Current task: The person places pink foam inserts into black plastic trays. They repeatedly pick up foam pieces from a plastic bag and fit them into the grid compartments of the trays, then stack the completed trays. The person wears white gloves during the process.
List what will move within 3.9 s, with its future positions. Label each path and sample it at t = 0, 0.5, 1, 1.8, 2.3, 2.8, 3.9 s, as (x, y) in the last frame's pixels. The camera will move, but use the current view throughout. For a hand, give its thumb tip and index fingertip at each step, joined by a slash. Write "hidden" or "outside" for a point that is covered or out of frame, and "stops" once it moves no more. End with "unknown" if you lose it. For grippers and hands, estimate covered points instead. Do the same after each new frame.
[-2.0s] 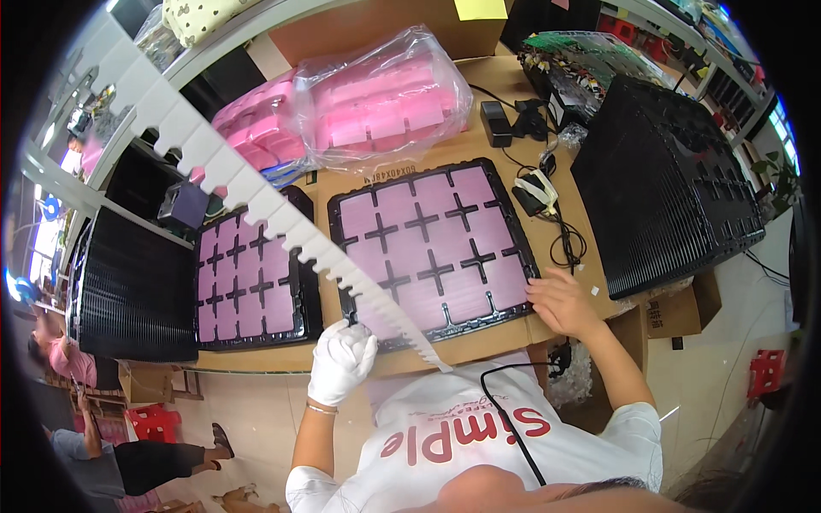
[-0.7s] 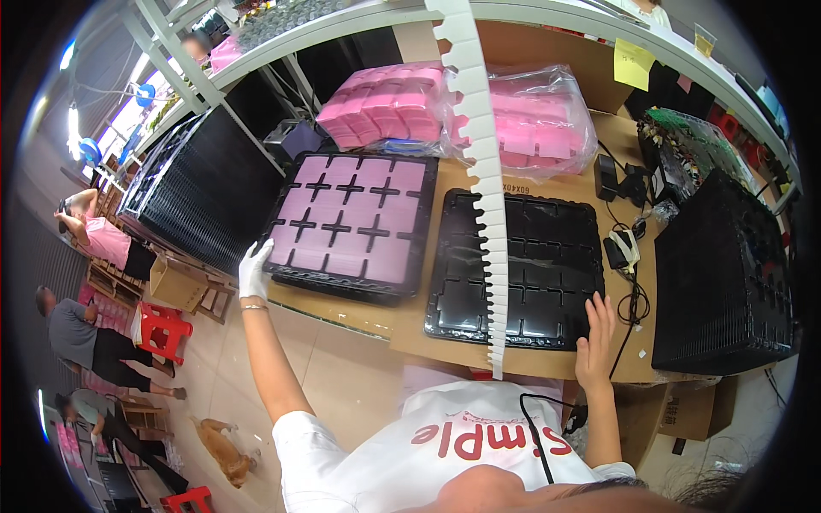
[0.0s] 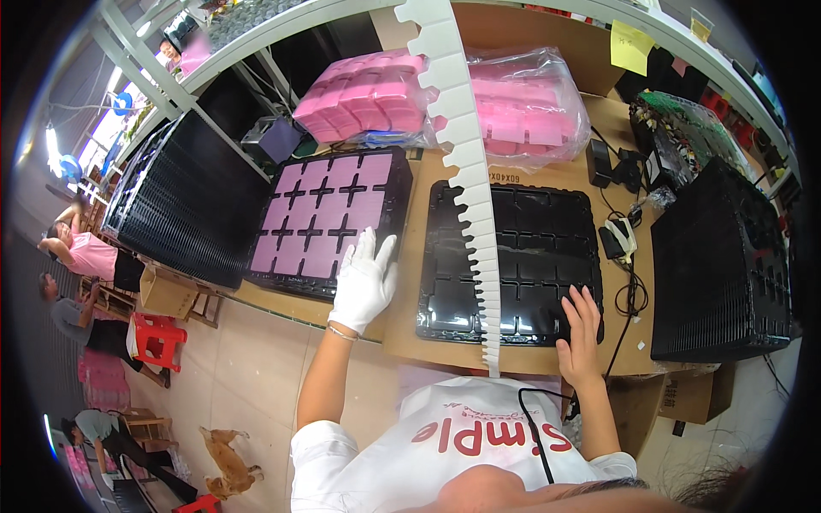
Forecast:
long white strip of adhesive tabs: (471, 186) (471, 186) (516, 219) (375, 176) (379, 171) (380, 172) (416, 175)
small white adhesive tab: hidden hidden hidden (446, 305) (453, 204) (455, 203) hidden
left hand: (394, 269)/(389, 238) (389, 278)/(378, 245) (461, 338)/(458, 336) (435, 289)/(436, 291) (438, 285)/(437, 288) (440, 289)/(439, 287) (462, 282)/(462, 286)
right hand: (558, 337)/(566, 300) (545, 328)/(545, 302) (490, 338)/(476, 336) (455, 305)/(456, 300) (453, 197)/(456, 197) (459, 199)/(460, 198) (479, 303)/(482, 296)

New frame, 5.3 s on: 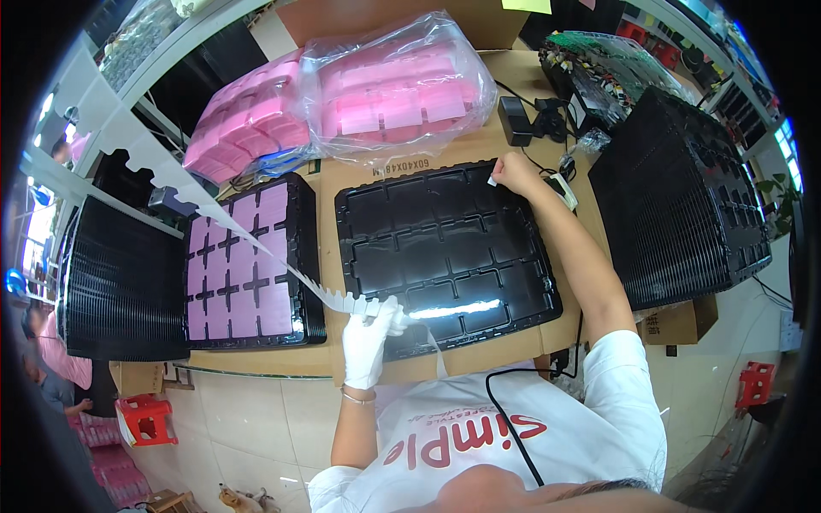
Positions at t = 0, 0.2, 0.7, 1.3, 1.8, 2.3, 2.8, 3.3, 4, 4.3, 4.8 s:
long white strip of adhesive tabs: (224, 218) (224, 221) (244, 280) (204, 332) (228, 297) (226, 296) (232, 290) (289, 293) (317, 295) (333, 297) (320, 296)
small white adhesive tab: hidden hidden (404, 326) (384, 338) (381, 332) (394, 346) (395, 353) hidden hidden hidden hidden
small white adhesive tab: hidden hidden hidden hidden hidden hidden hidden (415, 340) (533, 298) (533, 297) (530, 307)
left hand: (391, 303)/(392, 304) (392, 304)/(391, 304) (388, 329)/(384, 321) (355, 345)/(355, 344) (370, 343)/(368, 344) (370, 343)/(368, 344) (371, 342)/(367, 343) (399, 329)/(399, 330) (429, 333)/(423, 326) stops
right hand: (492, 177)/(500, 176) (498, 174)/(498, 175) (411, 325)/(417, 327) (390, 338)/(390, 333) (388, 327)/(390, 320) (398, 339)/(399, 334) (406, 348)/(403, 345) (420, 347)/(423, 343) (536, 296)/(542, 292) (533, 295)/(541, 291) (538, 306)/(543, 302)

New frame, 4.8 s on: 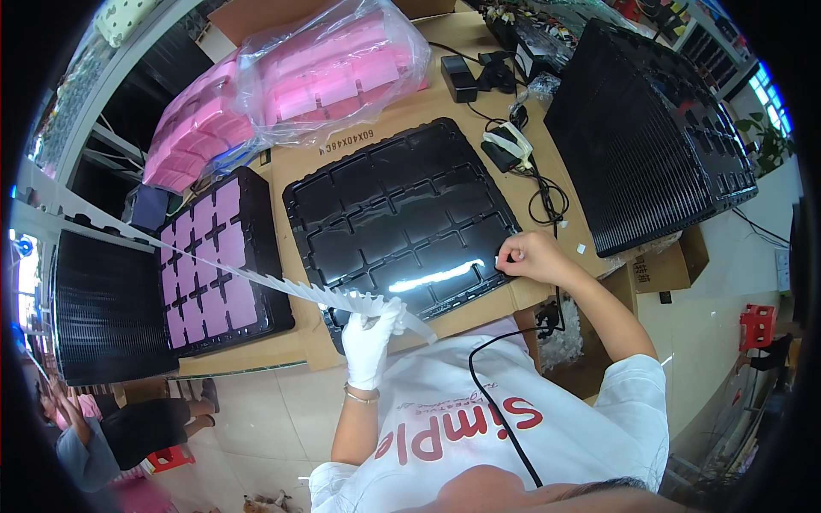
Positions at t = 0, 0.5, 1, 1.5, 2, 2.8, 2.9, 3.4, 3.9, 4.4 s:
long white strip of adhesive tabs: (186, 251) (194, 238) (127, 187) stops
pink foam grid sheet: hidden hidden hidden (326, 78) (339, 102) (377, 161) (390, 179) (391, 220) (400, 218) (399, 215)
left hand: (397, 308)/(388, 301) (380, 338)/(392, 321) (281, 296)/(287, 277) (348, 159)/(342, 138) (277, 156)/(308, 143) (334, 203)/(339, 187) (341, 227)/(349, 211) (359, 257)/(355, 258) (369, 231)/(368, 222) (328, 216)/(321, 220)
right hand: (505, 261)/(510, 256) (592, 326)/(596, 317) (458, 147)/(456, 137) (363, 56)/(364, 50) (450, 93)/(437, 93) (477, 206)/(471, 198) (482, 222)/(477, 214) (493, 238)/(490, 231) (495, 245)/(493, 237) (490, 249)/(487, 240)

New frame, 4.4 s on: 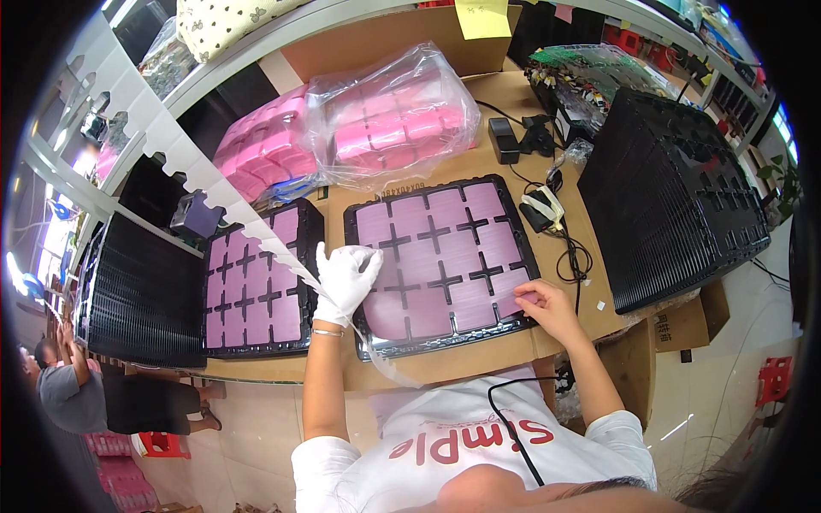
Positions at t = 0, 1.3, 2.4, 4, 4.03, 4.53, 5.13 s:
black plastic grid tray: (443, 264) (443, 264) (441, 270) (251, 285) stops
pink foam grid sheet: (443, 263) (443, 263) (442, 266) (249, 283) stops
clear plastic bag: (391, 117) (391, 117) (391, 117) (391, 117) (391, 117) (389, 100) (680, 362)
left hand: (380, 255)/(372, 257) (394, 245)/(384, 233) (373, 337)/(359, 330) (322, 321)/(303, 287) (321, 318)/(303, 286) (321, 308)/(300, 285) (315, 304)/(297, 284)
right hand: (519, 300)/(517, 293) (475, 224)/(477, 207) (535, 301)/(529, 282) (512, 289)/(508, 262) (507, 284)/(503, 258) (464, 80)/(470, 77) (728, 433)/(734, 440)

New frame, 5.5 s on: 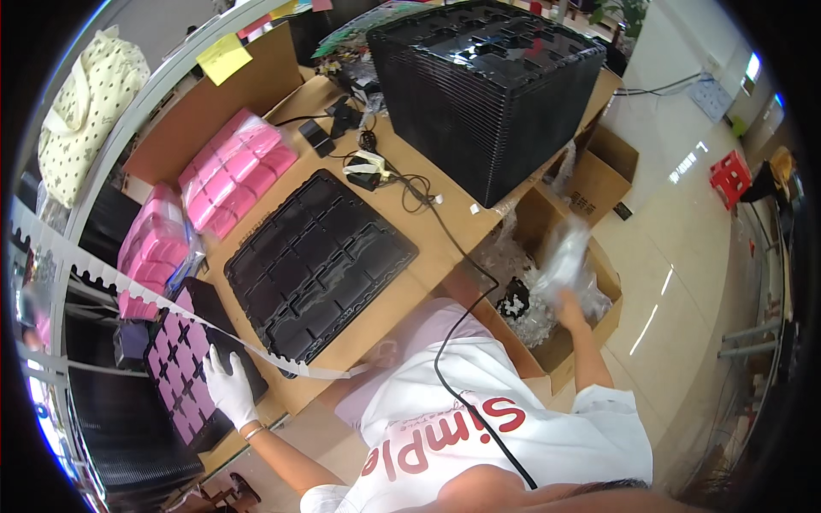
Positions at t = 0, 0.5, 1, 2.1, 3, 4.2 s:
clear plastic bag: (564, 263) (490, 325) hidden hidden hidden hidden
wrapped bundle of pink foam sheets: (154, 250) (154, 250) (154, 264) (220, 139) (212, 145) (211, 146)
left hand: (231, 358)/(211, 349) (219, 371)/(222, 368) (221, 362)/(217, 359) (212, 325)/(206, 321) (214, 185)/(195, 156) (215, 191)/(204, 195)
right hand: (559, 309)/(561, 299) (410, 226)/(413, 238) (157, 237)/(172, 231) (253, 98)/(260, 101) (219, 168)/(208, 161) (216, 169)/(218, 150)

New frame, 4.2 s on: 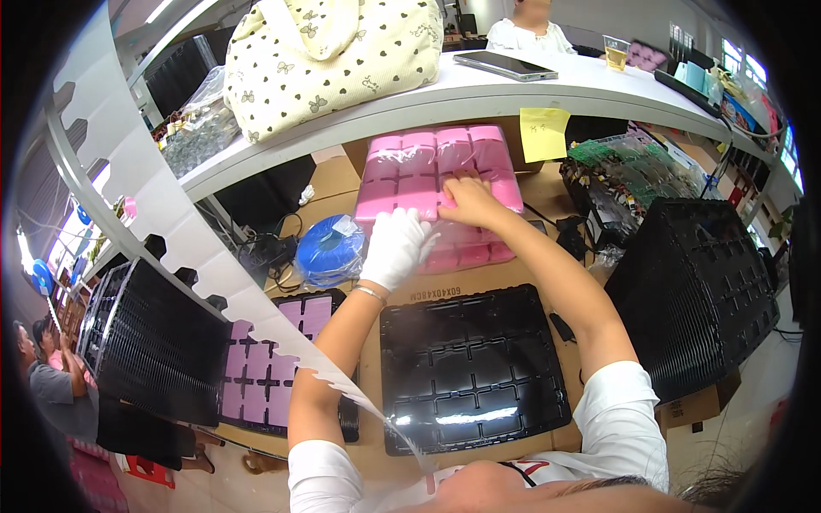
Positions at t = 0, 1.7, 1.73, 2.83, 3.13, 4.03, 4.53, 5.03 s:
wrapped bundle of pink foam sheets: (439, 177) (427, 185) (427, 186) (417, 188) (417, 189) (414, 190) (413, 188) (420, 188)
left hand: (432, 238)/(419, 235) (397, 238)/(394, 228) (396, 238)/(394, 229) (383, 235)/(385, 239) (369, 248)/(376, 251) (377, 230)/(375, 241) (374, 233)/(367, 244) (365, 224)/(348, 223)
right hand: (440, 212)/(448, 191) (396, 217)/(394, 215) (396, 217)/(394, 215) (385, 221)/(378, 214) (389, 189)/(392, 183) (379, 201)/(377, 196) (382, 206)/(370, 196) (354, 216)/(355, 211)

